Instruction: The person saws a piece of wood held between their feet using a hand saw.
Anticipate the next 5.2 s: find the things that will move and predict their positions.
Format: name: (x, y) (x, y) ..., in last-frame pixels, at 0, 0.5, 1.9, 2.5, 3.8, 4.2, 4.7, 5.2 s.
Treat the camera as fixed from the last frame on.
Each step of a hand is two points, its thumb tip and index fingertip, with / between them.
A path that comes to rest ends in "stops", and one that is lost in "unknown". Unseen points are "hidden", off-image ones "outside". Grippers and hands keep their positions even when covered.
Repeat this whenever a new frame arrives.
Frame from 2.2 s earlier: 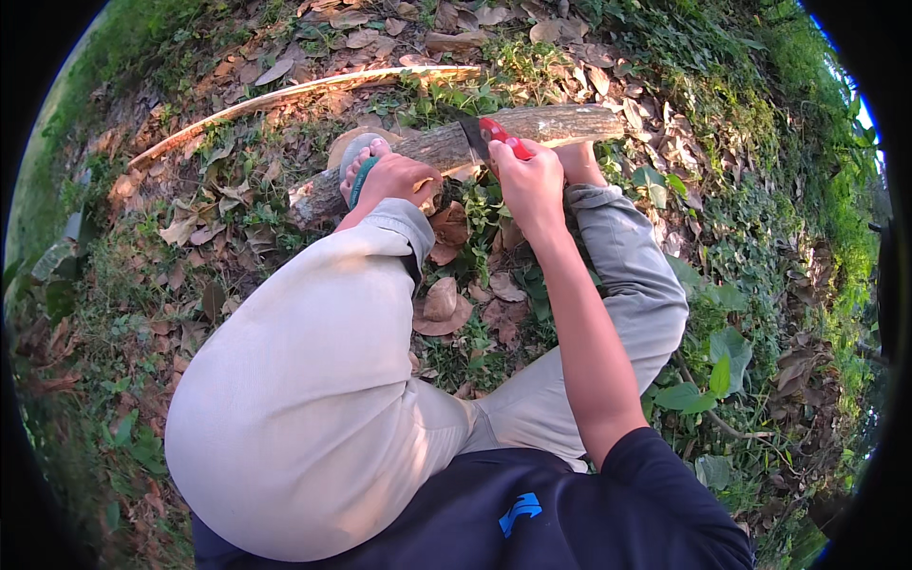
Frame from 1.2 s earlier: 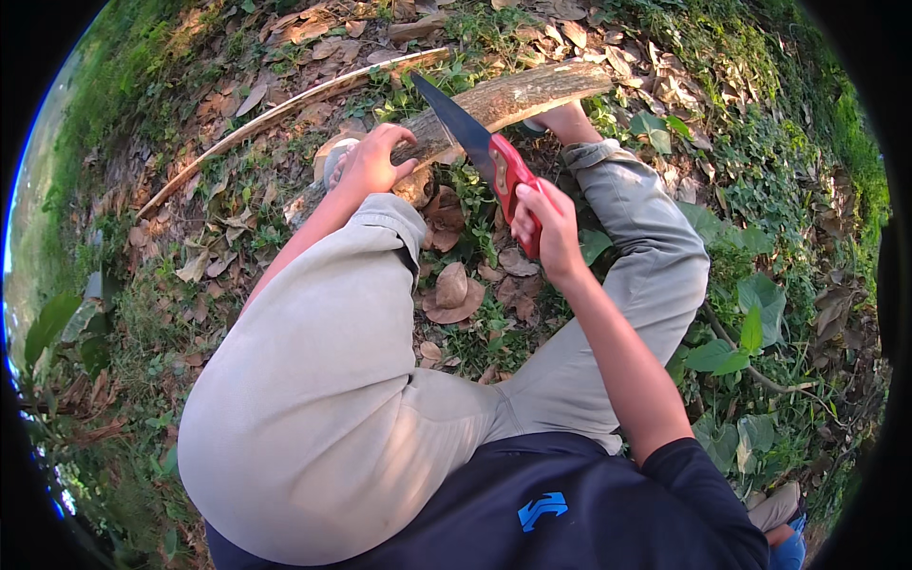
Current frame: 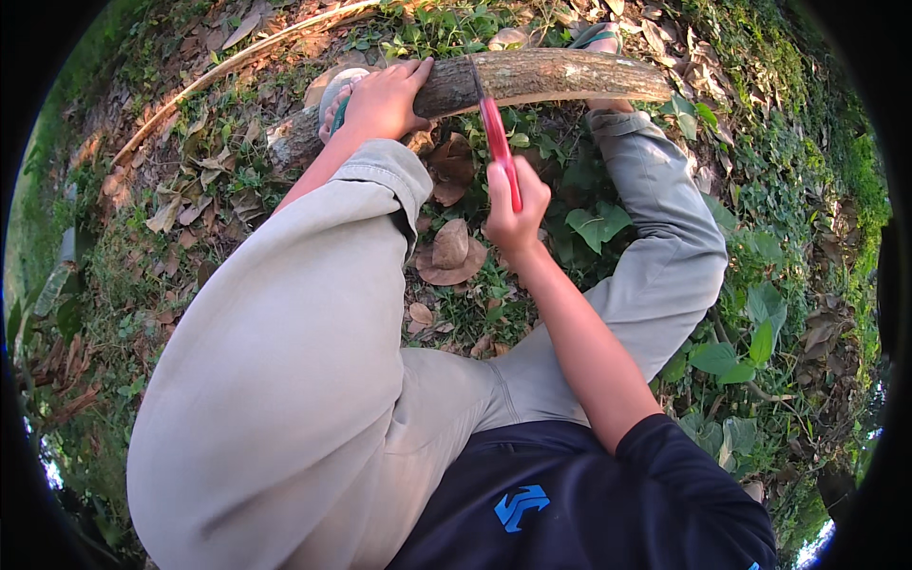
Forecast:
hand saw with red handle: (489, 114) (485, 156) (452, 59) (537, 6) (472, 6) (477, 14) (442, 3) outside
short bark-covered log: (467, 81) (464, 83) (460, 85) (461, 89) (467, 78) (457, 83) (436, 78) (442, 77)
left hand: (423, 120)/(431, 58) (426, 121)/(430, 56) (428, 123)/(427, 64) (432, 125)/(436, 66) (301, 130)/(292, 117) (294, 154)/(266, 138) (286, 181)/(265, 171) (301, 176)/(282, 167)
right hand: (491, 162)/(494, 174) (491, 222)/(490, 225) (471, 86)/(483, 94) (554, 120)/(558, 72) (538, 82)/(533, 68) (537, 93)/(530, 70) (508, 68)/(501, 58) (529, 69)/(523, 57)

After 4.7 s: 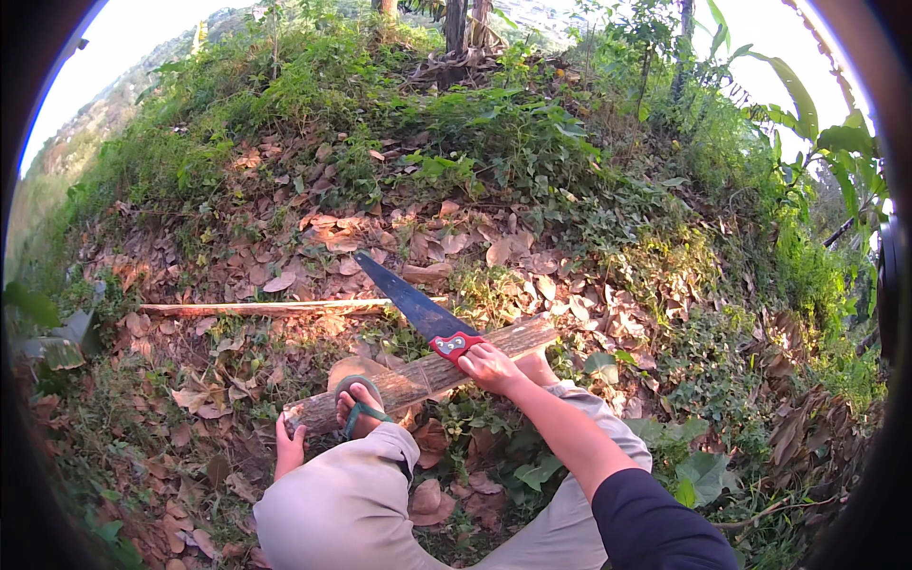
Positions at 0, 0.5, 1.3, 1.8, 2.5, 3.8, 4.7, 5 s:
hand saw with red handle: (430, 319) (450, 312) (475, 402) (474, 441) (479, 435) (463, 413) (456, 355) (462, 398)
short bark-covered log: (423, 378) (427, 377) (443, 373) (439, 374) (445, 374) (435, 380) (434, 373) (441, 370)
left hand: (301, 426)/(285, 411) (314, 426)/(299, 413) (355, 376)/(349, 355) (411, 402)/(410, 365) (406, 400)/(406, 368) (411, 398)/(414, 368) stops
right hand: (471, 369)/(467, 363) (486, 368)/(482, 360) (476, 444)/(477, 438) (480, 496)/(484, 492) (486, 473)/(484, 480) (477, 454)/(475, 468) (464, 335)/(473, 343) (479, 427)/(479, 440)

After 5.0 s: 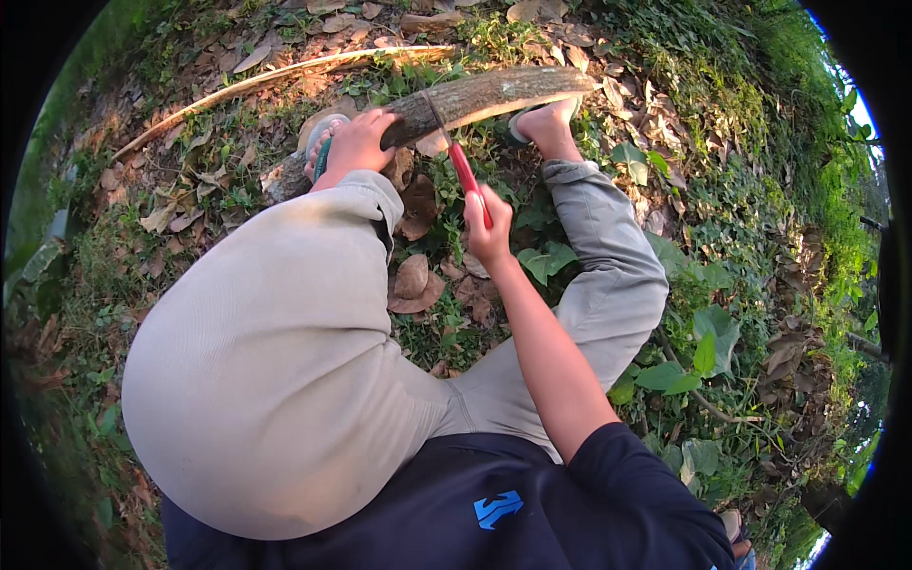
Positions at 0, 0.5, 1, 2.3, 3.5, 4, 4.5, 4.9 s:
hand saw with red handle: (455, 150) (448, 91) (466, 181) (449, 137) (453, 176) (443, 120) (451, 123) (471, 190)
short bark-covered log: (428, 111) (417, 115) (422, 112) (421, 132) (433, 128) (433, 124) (429, 132) (434, 134)
right hand: (474, 188)/(473, 206) (459, 73)/(468, 97) (481, 231)/(481, 246) (461, 176)/(456, 190) (456, 226)/(457, 240) (449, 155)/(447, 171) (464, 150)/(458, 170) (493, 252)/(488, 268)

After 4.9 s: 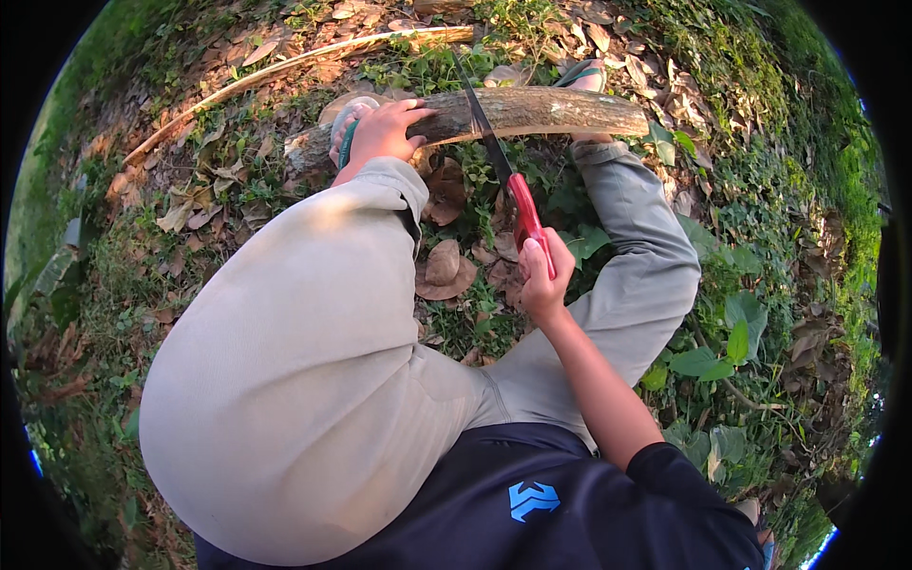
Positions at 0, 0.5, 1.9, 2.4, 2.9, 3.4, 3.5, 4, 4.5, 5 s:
hand saw with red handle: (506, 172) (473, 92) (471, 88) (485, 147) (505, 141) (485, 66) (487, 80) (477, 83) (485, 115) (485, 150)
short bark-covered log: (465, 115) (460, 108) (447, 97) (454, 104) (451, 105) (459, 100) (457, 99) (454, 97) (451, 103) (461, 107)
right hand: (530, 236)/(526, 253) (483, 125)/(481, 144) (491, 94)/(492, 120) (500, 195)/(503, 201) (528, 165)/(526, 196) (484, 43)/(493, 60) (503, 67)/(507, 94) (494, 60)/(498, 84) (505, 147)/(501, 169) (491, 206)/(497, 212)

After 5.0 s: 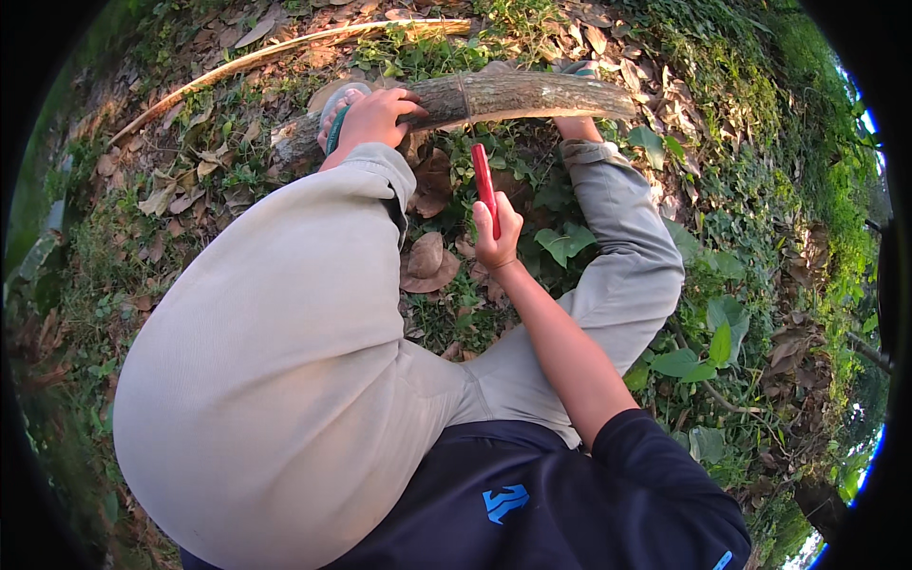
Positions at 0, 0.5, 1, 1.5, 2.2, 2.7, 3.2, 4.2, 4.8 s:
hand saw with red handle: (476, 144) (464, 75) (483, 131) (481, 110) (477, 119) (468, 64) (474, 64) (480, 111) (474, 82)
short bark-covered log: (453, 100) (450, 94) (445, 99) (453, 96) (446, 93) (451, 91) (454, 91) (452, 88) (465, 80)
left hand: (403, 125)/(422, 113) (404, 124)/(421, 111) (404, 127)/(420, 112) (402, 125)/(419, 107) (407, 125)/(419, 110) (408, 126)/(423, 109) (409, 123)/(425, 109) (409, 122)/(418, 93) (414, 128)/(416, 67)
right hand: (479, 200)/(484, 207) (477, 59)/(474, 86) (494, 168)/(494, 193) (499, 158)/(492, 176) (499, 170)/(491, 190) (478, 86)/(474, 109) (489, 79)/(480, 100) (503, 163)/(493, 183) (482, 95)/(481, 125)

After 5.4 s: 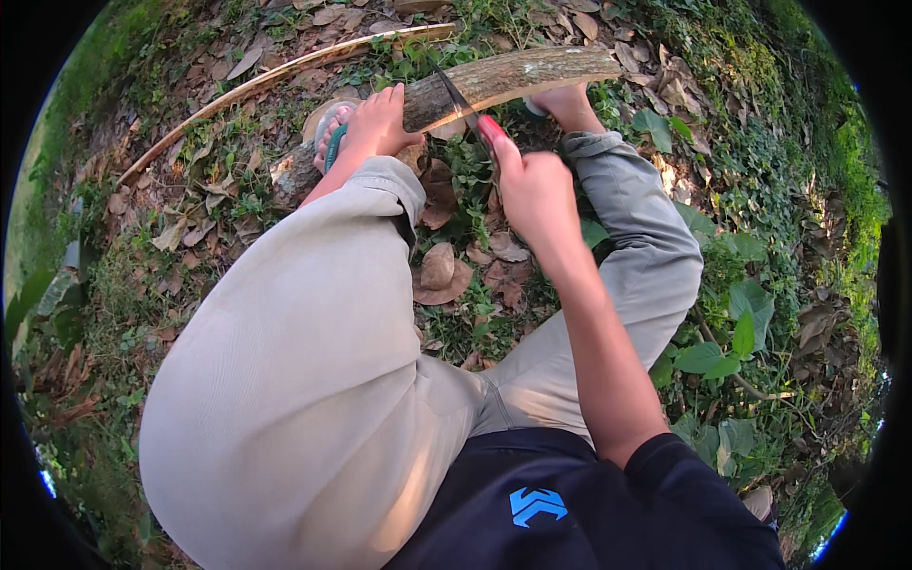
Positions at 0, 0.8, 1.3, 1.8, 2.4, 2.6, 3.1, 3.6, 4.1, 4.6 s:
hand saw with red handle: (479, 125) (499, 201) (491, 97) (443, 61) (502, 112) (462, 87) (471, 127) (495, 169) (496, 169) (514, 184)
left hand: (434, 134)/(415, 78) (415, 135)/(399, 80) (420, 139)/(400, 82) (418, 137)/(403, 82) (420, 138)/(402, 81) (420, 137)/(404, 82) (415, 132)/(403, 79) (410, 131)/(396, 79) stops
right hand: (517, 138)/(525, 183) (517, 240)/(510, 273) (516, 126)/(518, 172) (453, 77)/(461, 108) (527, 144)/(525, 194) (477, 98)/(485, 141) (488, 152)/(503, 185) (508, 206)/(512, 236) (509, 200)/(514, 233) (538, 213)/(538, 252)

